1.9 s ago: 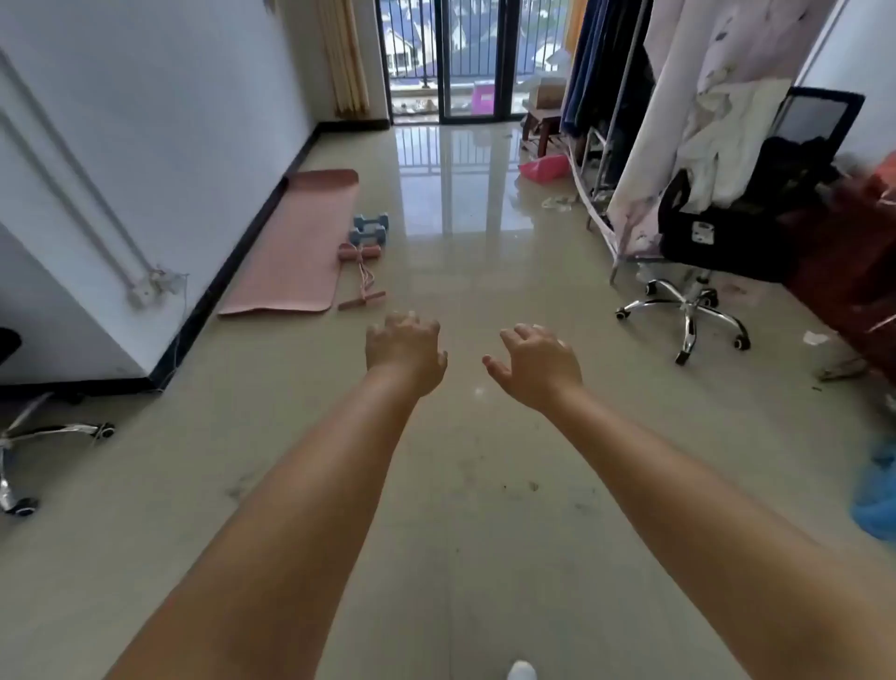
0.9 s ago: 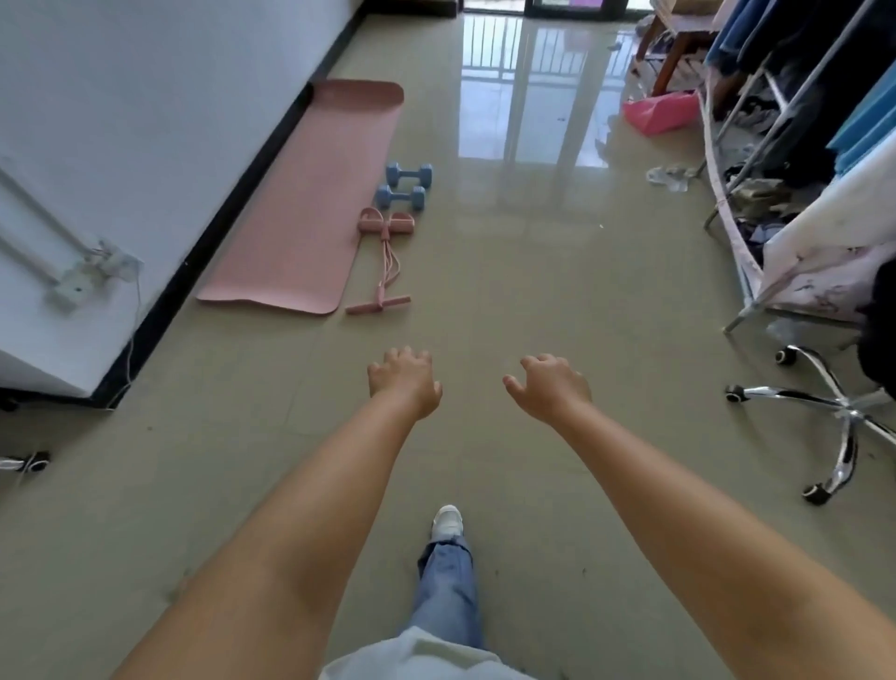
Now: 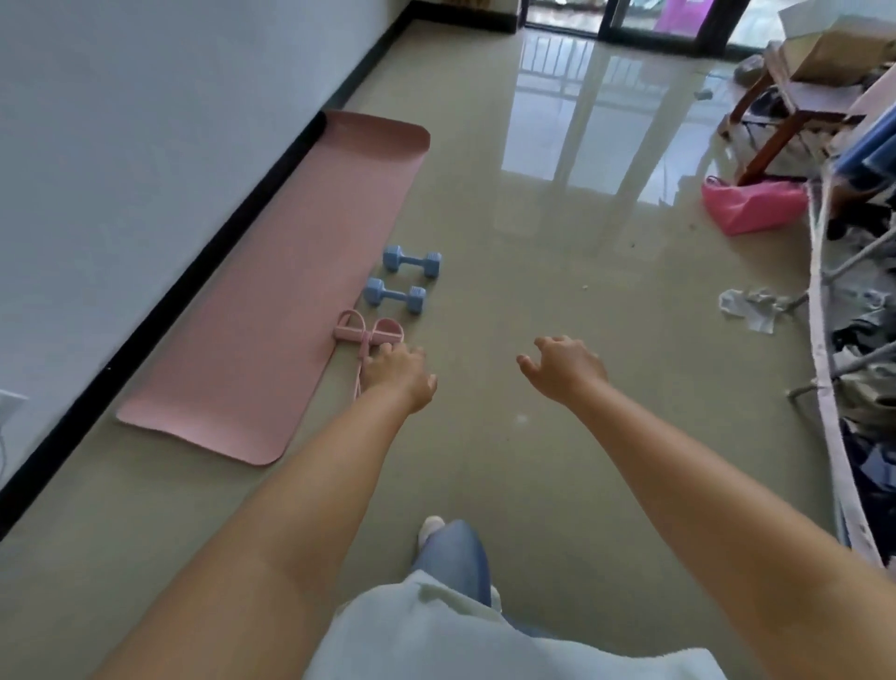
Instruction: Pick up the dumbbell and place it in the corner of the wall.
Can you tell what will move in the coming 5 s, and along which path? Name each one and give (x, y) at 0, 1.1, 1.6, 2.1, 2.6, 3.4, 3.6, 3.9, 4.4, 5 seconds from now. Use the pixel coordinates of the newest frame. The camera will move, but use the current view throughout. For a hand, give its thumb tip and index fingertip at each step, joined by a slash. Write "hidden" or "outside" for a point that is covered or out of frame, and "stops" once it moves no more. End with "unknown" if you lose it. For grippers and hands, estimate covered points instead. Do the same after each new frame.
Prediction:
blue dumbbell: (395, 296) (395, 296) (395, 296) (397, 302) (425, 264) (466, 123) (486, 88) (506, 46) outside outside
blue dumbbell: (412, 261) (412, 261) (412, 261) (416, 267) (449, 238) (529, 119) (549, 95) (565, 51) outside outside
left hand: (434, 372)/(413, 354) (394, 174)/(386, 188) (406, 252)/(403, 265) (390, 296)/(389, 307) (419, 258)/(417, 270) (470, 116)/(460, 126) (491, 83)/(480, 91) (512, 43)/(501, 50) outside outside
right hand: (521, 352)/(539, 346) (425, 150)/(427, 155) (421, 230)/(423, 233) (406, 270)/(414, 269) (440, 241)/(446, 239) (518, 121)/(524, 119) (539, 96)/(546, 94) (556, 50)/(562, 51) outside outside

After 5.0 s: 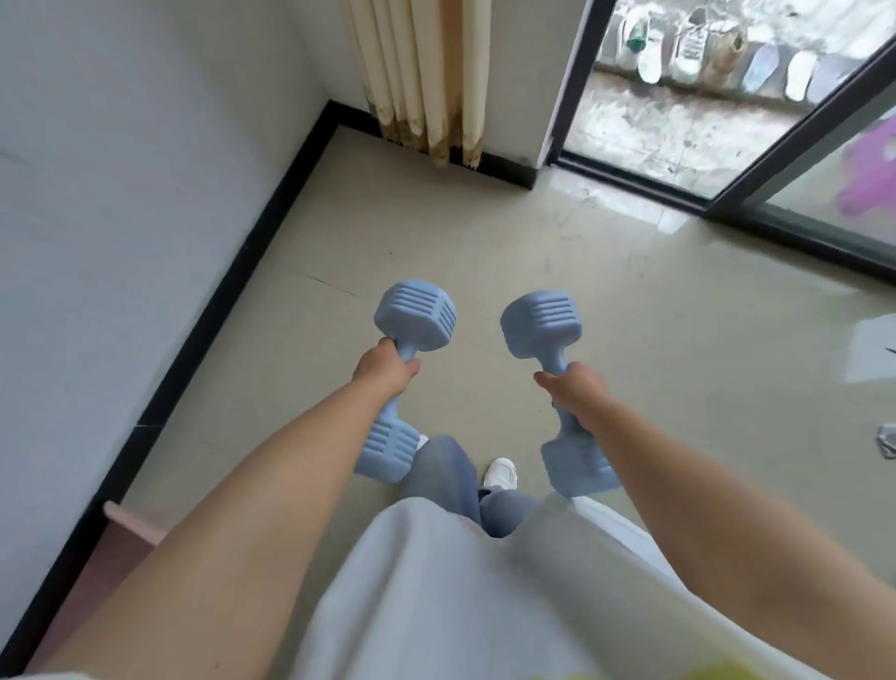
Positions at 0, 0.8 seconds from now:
blue dumbbell: (399, 376) (410, 156)
blue dumbbell: (560, 386) (542, 159)
left hand: (411, 359)/(395, 355) (425, 149)/(415, 150)
right hand: (541, 375)/(551, 389) (539, 170)/(546, 157)

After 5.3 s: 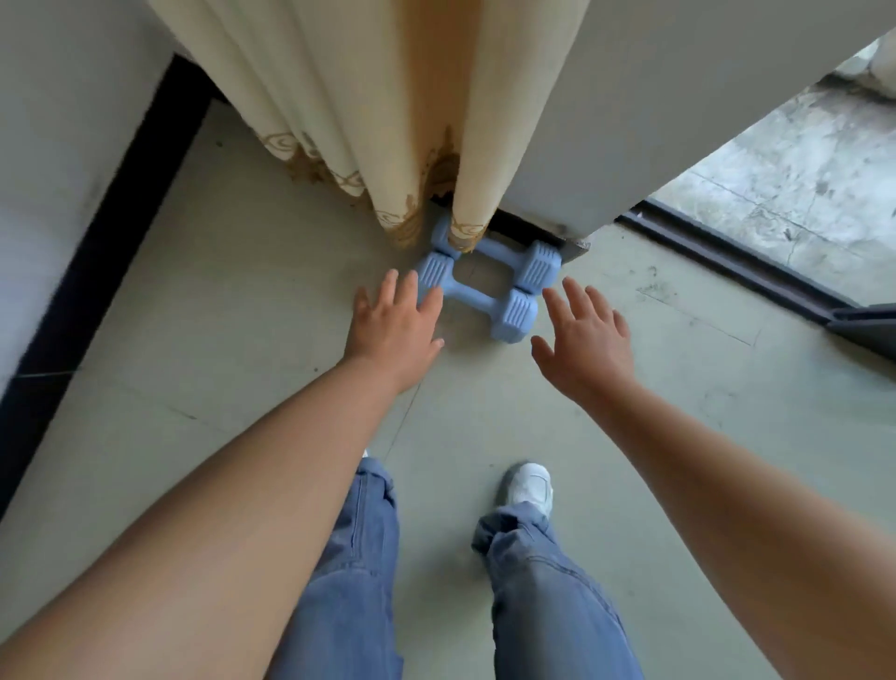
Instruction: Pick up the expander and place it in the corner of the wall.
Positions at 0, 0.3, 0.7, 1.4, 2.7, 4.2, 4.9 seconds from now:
left hand: (440, 330)/(432, 275) (260, 448)/(212, 369) outside unknown
right hand: (536, 332)/(549, 279) (414, 377)/(402, 266) outside unknown

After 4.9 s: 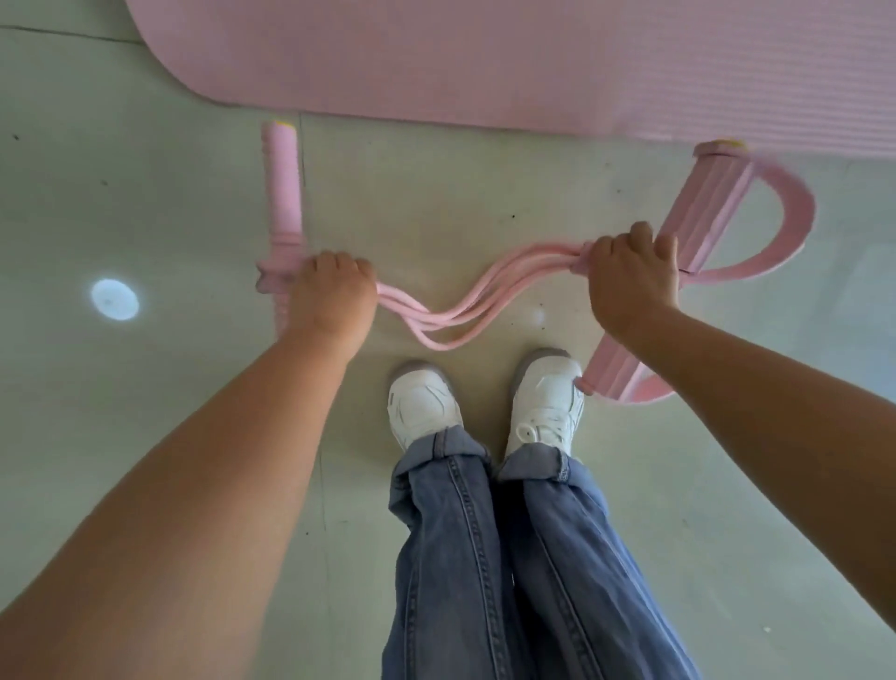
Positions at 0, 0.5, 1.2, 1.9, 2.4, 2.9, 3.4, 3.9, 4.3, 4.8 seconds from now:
pink pedal expander: (490, 292) outside hidden hidden hidden hidden hidden hidden outside outside
left hand: (347, 295)/(344, 314) (558, 389)/(647, 362) unknown
right hand: (616, 268)/(612, 251) outside unknown

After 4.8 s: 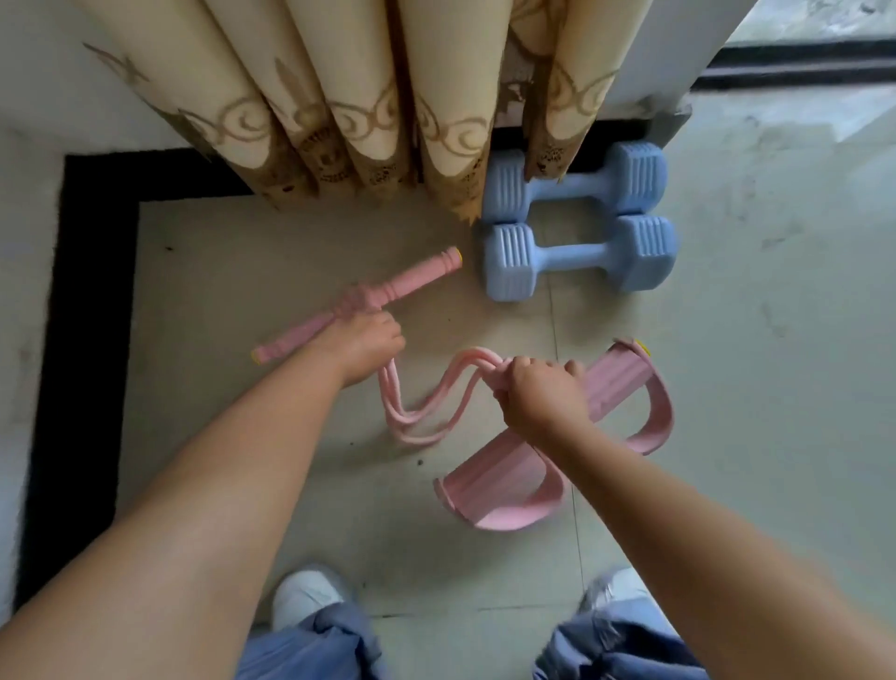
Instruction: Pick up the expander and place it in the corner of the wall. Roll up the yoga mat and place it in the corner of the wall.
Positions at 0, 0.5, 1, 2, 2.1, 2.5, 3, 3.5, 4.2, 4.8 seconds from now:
pink pedal expander: (451, 393) (433, 359) (444, 342) (424, 308) (423, 306) (424, 303) (424, 308) (457, 332) (457, 332) hidden
left hand: (380, 346)/(389, 344) (390, 285)/(381, 273) (376, 243)/(365, 215) (384, 251)/(390, 285) (392, 266)/(391, 287) (371, 278)/(365, 284) (365, 264)/(360, 267) (288, 318)/(291, 265) unknown
right hand: (500, 375)/(513, 372) (492, 333)/(501, 347) (504, 343)/(506, 351) (438, 271)/(454, 265) (440, 272)/(454, 265) (450, 267)/(454, 263) (452, 283)/(452, 249) (439, 319)/(444, 285) unknown

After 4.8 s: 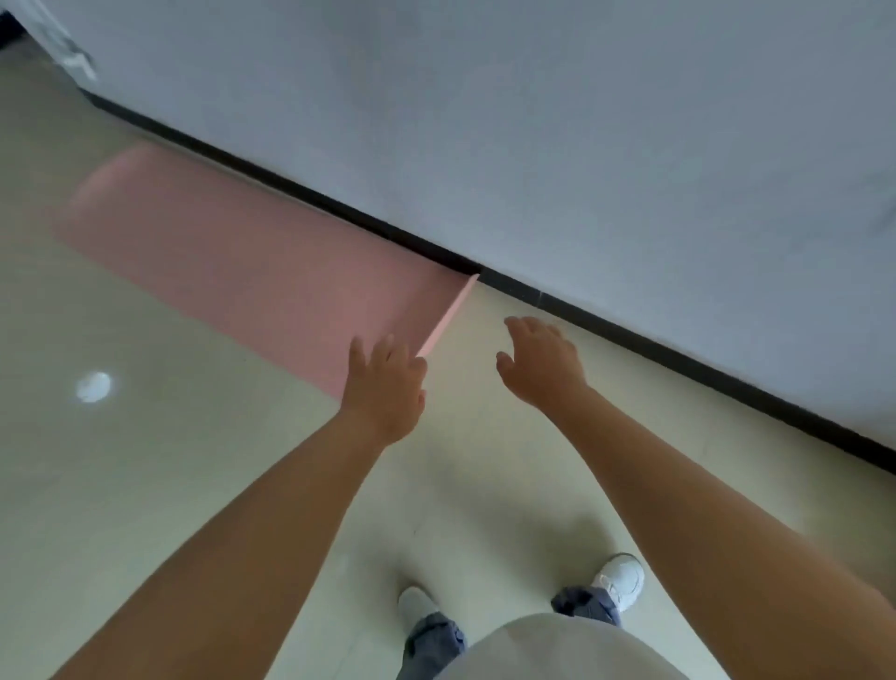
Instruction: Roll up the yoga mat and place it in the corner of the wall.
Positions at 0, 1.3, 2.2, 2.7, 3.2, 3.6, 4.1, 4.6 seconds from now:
pink yoga mat: (259, 266) (259, 266) (357, 306) (358, 311) (354, 310) (345, 310) (321, 302) (313, 300)
left hand: (423, 381)/(415, 361) (229, 227)/(243, 221) (364, 346)/(373, 340) (374, 342)/(381, 337) (384, 340)/(390, 338) (374, 342)/(380, 337) (348, 329)/(363, 322) (349, 332)/(351, 324)
right hand: (500, 349)/(507, 317) (297, 257)/(322, 253) (412, 374)/(421, 376) (395, 365)/(417, 382) (371, 358)/(393, 360) (378, 366)/(385, 359) (350, 349)/(372, 355) (354, 347)/(355, 339)

